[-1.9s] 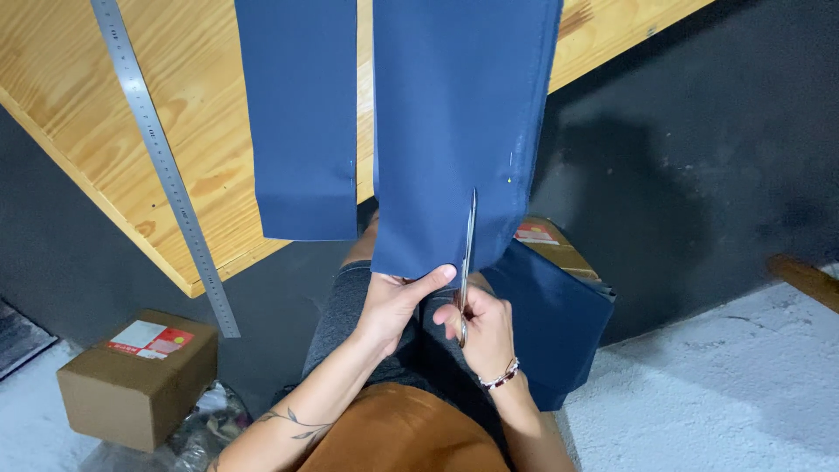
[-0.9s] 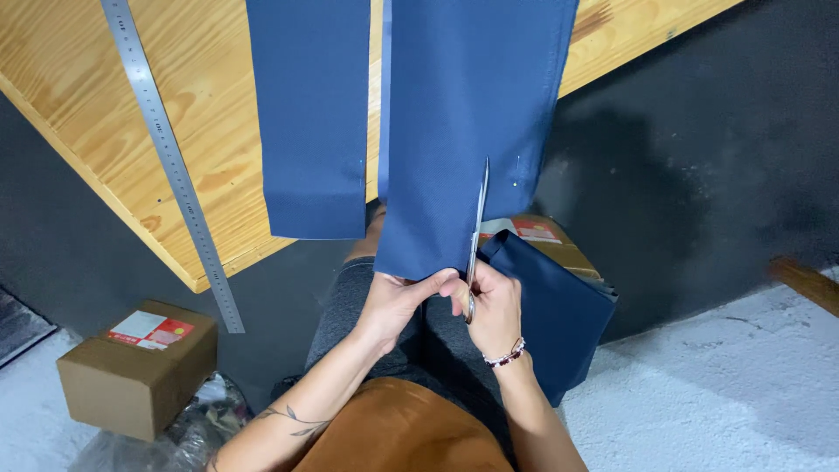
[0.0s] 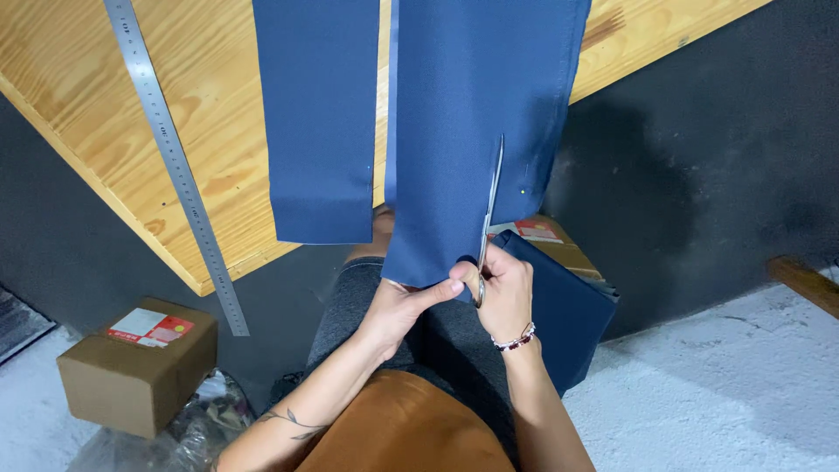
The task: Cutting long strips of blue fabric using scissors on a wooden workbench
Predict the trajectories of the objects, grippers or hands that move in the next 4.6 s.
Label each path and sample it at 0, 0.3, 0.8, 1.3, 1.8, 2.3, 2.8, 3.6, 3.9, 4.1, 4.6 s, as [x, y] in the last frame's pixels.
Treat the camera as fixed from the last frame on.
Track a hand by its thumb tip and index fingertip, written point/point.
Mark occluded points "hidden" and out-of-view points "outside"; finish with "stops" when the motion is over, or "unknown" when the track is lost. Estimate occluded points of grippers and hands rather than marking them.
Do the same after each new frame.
metal scissors: [488, 220] [487, 218] [488, 201] [489, 180] [493, 159] [494, 152] [503, 112] [505, 91] [507, 79] [505, 79] [510, 53]
blue fabric with long cuts: [454, 121] [453, 118] [452, 110] [450, 100] [452, 94] [451, 88] [452, 80] [452, 68] [452, 58] [451, 56] [450, 49]
left hand: [461, 282]/[452, 248] [459, 283]/[448, 247] [457, 283]/[443, 244] [450, 282]/[437, 246] [452, 286]/[439, 250] [452, 285]/[437, 248] [452, 286]/[435, 246] [449, 290]/[436, 253] stops
right hand: [450, 260]/[461, 279] [449, 259]/[459, 274] [447, 240]/[455, 256] [449, 224]/[464, 243] [449, 203]/[472, 224] [461, 208]/[476, 219] [474, 165]/[482, 184] [469, 144]/[487, 171] [467, 129]/[488, 162] [464, 131]/[481, 159] [468, 102]/[494, 141]

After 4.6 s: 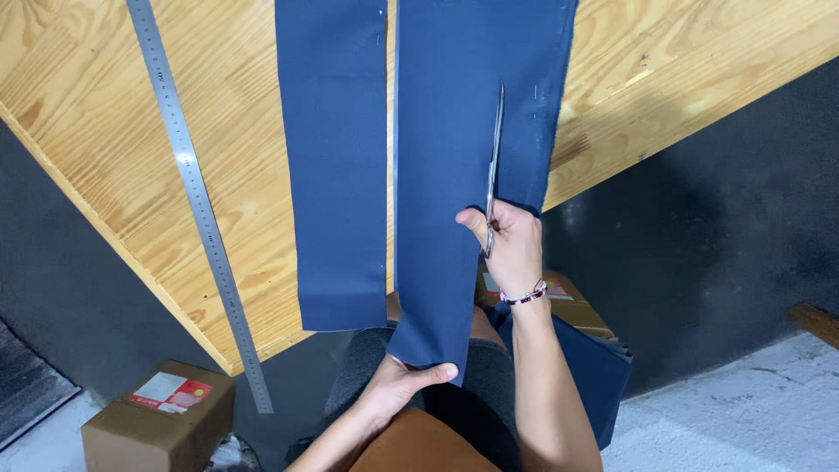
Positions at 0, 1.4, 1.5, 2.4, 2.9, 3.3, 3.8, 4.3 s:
metal scissors: [493, 172] [495, 151] [497, 134] [497, 131] [500, 82] [503, 84] [507, 59] [506, 54]
blue fabric with long cuts: [446, 157] [438, 30] [441, 28] [449, 8] [447, 7] [447, 11] [448, 16] [447, 18]
left hand: [452, 370]/[446, 335] [476, 71]/[460, 39] [475, 74]/[459, 41] [468, 63]/[461, 43] [469, 72]/[457, 41] [468, 77]/[458, 48] [468, 87]/[458, 58] [469, 85]/[460, 58]
right hand: [460, 213]/[485, 238] [445, 189]/[471, 217] [447, 173]/[473, 200] [466, 171]/[465, 182] [458, 118]/[494, 152] [458, 118]/[486, 156] [467, 100]/[494, 134] [464, 92]/[491, 131]

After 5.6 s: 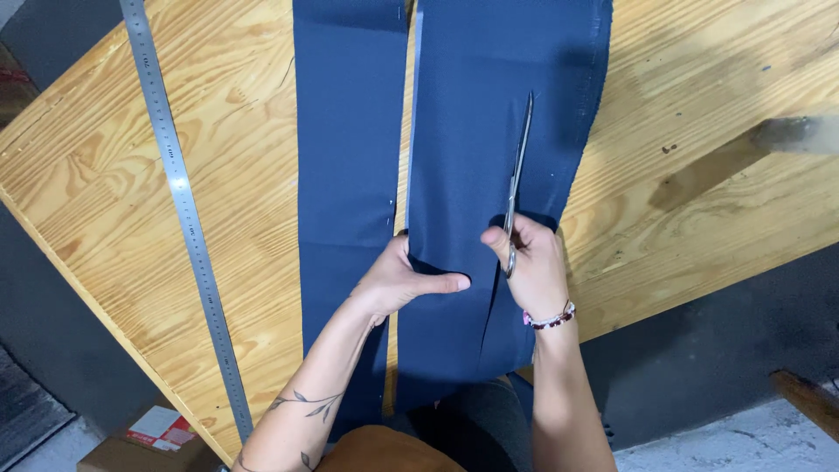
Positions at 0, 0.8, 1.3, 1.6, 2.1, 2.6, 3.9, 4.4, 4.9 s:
metal scissors: [514, 186] [510, 190] [520, 138] [519, 140] [521, 135] [527, 105] [533, 61] [522, 68] [524, 64]
blue fabric with long cuts: [454, 210] [452, 203] [457, 157] [458, 154] [457, 152] [457, 151] [455, 123] [448, 111] [466, 57]
left hand: [468, 284]/[463, 246] [467, 286]/[463, 247] [465, 287]/[464, 248] [464, 288]/[463, 252] [467, 287]/[463, 248] [465, 287]/[461, 251] [464, 289]/[452, 250] [462, 282]/[447, 253] [486, 35]/[463, 17]
right hand: [479, 223]/[502, 256] [476, 223]/[497, 251] [488, 177]/[507, 211] [483, 178]/[507, 212] [487, 176]/[504, 208] [492, 142]/[527, 180] [497, 98]/[529, 141] [484, 102]/[513, 146] [488, 92]/[510, 143]

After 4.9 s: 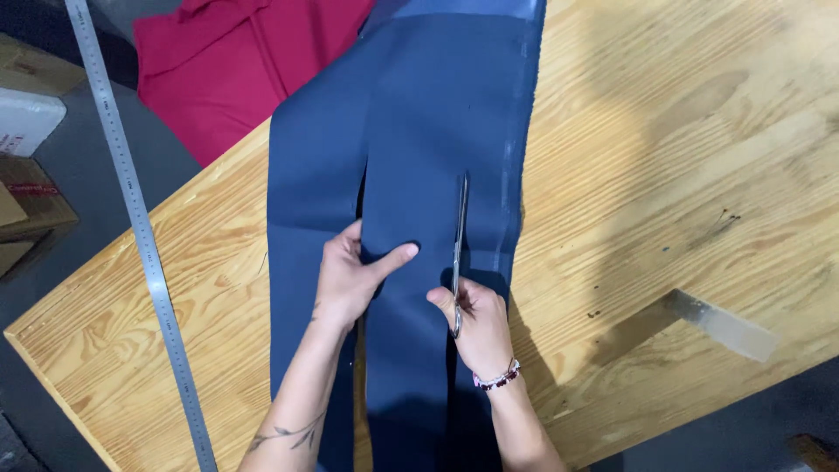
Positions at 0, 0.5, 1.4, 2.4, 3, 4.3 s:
metal scissors: [458, 253] [453, 239] [455, 235] [454, 220] [452, 218] [455, 182]
blue fabric with long cuts: [404, 262] [402, 243] [399, 229] stops
left hand: [418, 248]/[401, 227] [411, 252]/[397, 232] [397, 256]/[395, 231] [397, 260]/[388, 239] stops
right hand: [428, 283]/[453, 317] [420, 267]/[447, 301] [426, 278]/[449, 297] [423, 252]/[448, 284] [416, 249]/[441, 285] [419, 213]/[446, 251]

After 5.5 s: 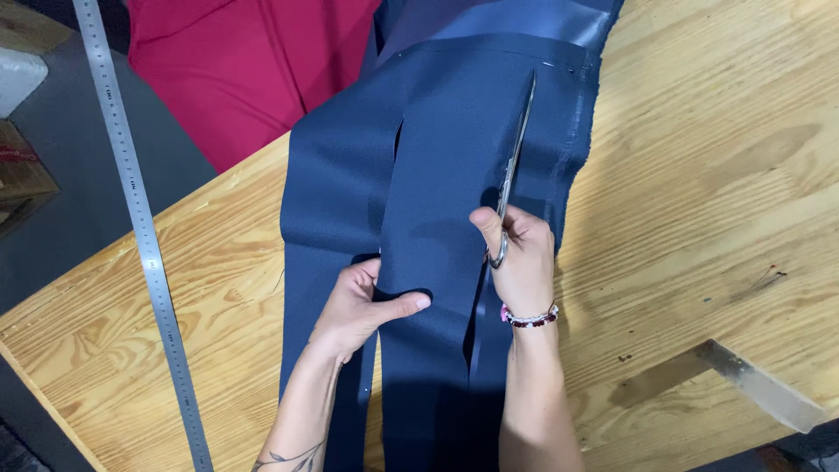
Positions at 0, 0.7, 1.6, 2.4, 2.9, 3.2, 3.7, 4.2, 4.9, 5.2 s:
metal scissors: [511, 172] [510, 165] [513, 157] [512, 185] [551, 363] [593, 389] outside outside outside outside
blue fabric with long cuts: [429, 257] [429, 256] [429, 256] [426, 255] [427, 265] [422, 314] stops
small translucent plastic container: [763, 385] [763, 385] [763, 385] [763, 385] [763, 385] [763, 385] [763, 385] [763, 385] outside outside
left hand: [433, 300]/[423, 270] [434, 298]/[424, 271] [434, 298]/[422, 274] [431, 296]/[420, 271] [431, 291]/[422, 266] [461, 415]/[438, 370] outside/[486, 458] outside/[496, 462] [509, 467]/[489, 443] [512, 465]/[486, 451]
right hand: [475, 204]/[491, 252] [479, 198]/[496, 243] [474, 193]/[490, 237] [471, 220]/[491, 267] [517, 388]/[580, 426] [555, 413]/[599, 449] outside outside [816, 351]/outside outside

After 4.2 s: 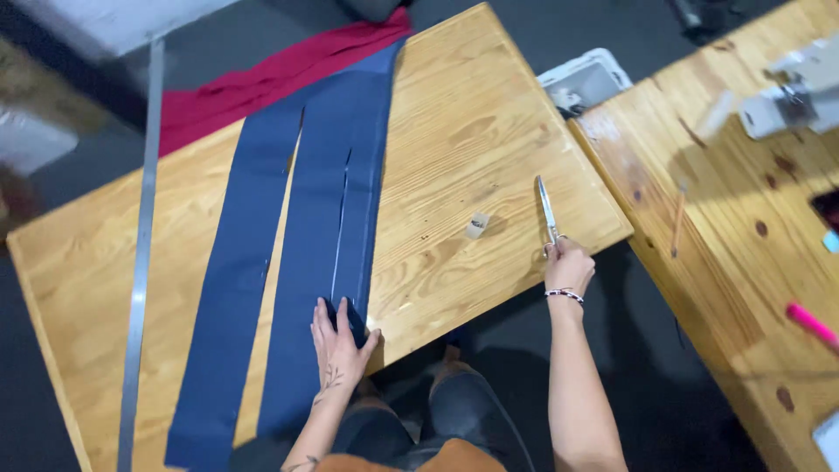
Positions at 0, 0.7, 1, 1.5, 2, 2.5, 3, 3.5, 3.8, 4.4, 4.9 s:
metal scissors: [551, 223] [544, 207] stops
blue fabric with long cuts: [308, 216] [308, 216] [308, 216] [308, 216] [310, 226] [309, 220] [331, 197] [346, 187] [375, 190] [393, 162] [414, 154]
small translucent plastic container: [477, 226] [520, 201] [664, 155] stops
left hand: [375, 331]/[343, 300] [361, 329]/[343, 297] [360, 319]/[338, 296] [343, 312]/[341, 294] [348, 329]/[343, 301] [326, 355]/[338, 318] [352, 369]/[352, 337] [332, 384]/[339, 352] [329, 422]/[303, 389] [342, 161]/[338, 158] [367, 88]/[316, 74]
right hand: [551, 246]/[555, 253] [502, 211]/[513, 193] [638, 164]/[664, 161] [636, 190]/[671, 190] [437, 230]/[438, 222] [424, 136]/[424, 137] [385, 15]/[404, 39] outside [494, 47]/[500, 38] [480, 145]/[486, 145] [551, 22]/[549, 43]

